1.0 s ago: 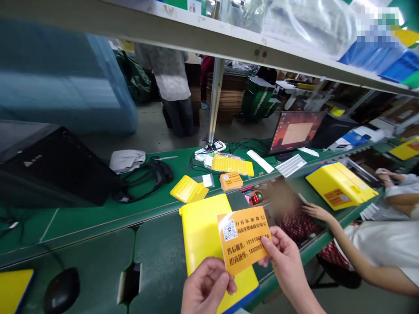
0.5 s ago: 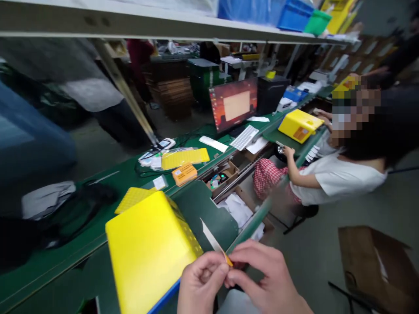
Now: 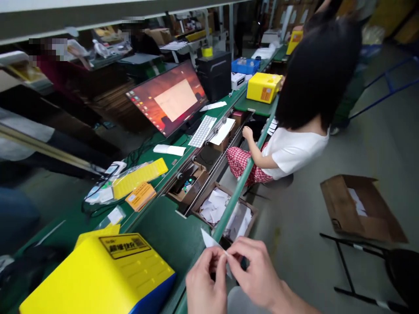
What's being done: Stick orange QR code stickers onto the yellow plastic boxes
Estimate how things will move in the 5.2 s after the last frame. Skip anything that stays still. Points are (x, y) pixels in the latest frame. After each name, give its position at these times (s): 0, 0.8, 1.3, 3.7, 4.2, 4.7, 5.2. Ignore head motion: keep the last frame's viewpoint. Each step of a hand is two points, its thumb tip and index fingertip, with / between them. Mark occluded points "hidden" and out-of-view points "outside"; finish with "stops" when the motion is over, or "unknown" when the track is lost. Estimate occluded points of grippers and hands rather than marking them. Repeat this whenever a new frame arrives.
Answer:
orange QR code sticker: (216, 249) (323, 241) (240, 234) (69, 304) (65, 305) (65, 304) (47, 310)
yellow plastic box with blue base: (98, 279) (98, 279) (98, 279) (98, 279) (98, 279) (98, 279) outside
right hand: (230, 255)/(228, 266) (326, 240)/(327, 245) (236, 259)/(234, 259) (76, 280)/(89, 283) (75, 279)/(85, 283) (77, 278)/(83, 283) (73, 266)/(88, 255)

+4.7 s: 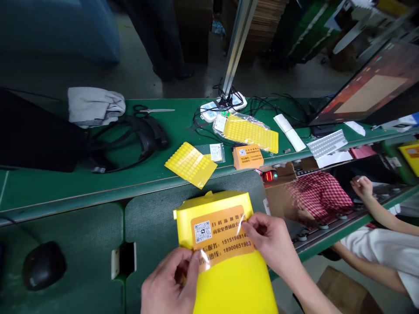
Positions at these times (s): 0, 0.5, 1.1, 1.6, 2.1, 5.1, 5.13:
orange QR code sticker: (223, 236) (221, 237) (221, 238) (218, 231) outside stops
yellow plastic box with blue base: (225, 262) (226, 259) (225, 261) (231, 270) (227, 265) (227, 251) (228, 256)
right hand: (244, 223)/(253, 238) (246, 206)/(248, 200) (249, 202)/(247, 196) (270, 224)/(259, 222) (268, 230)/(262, 223) unknown

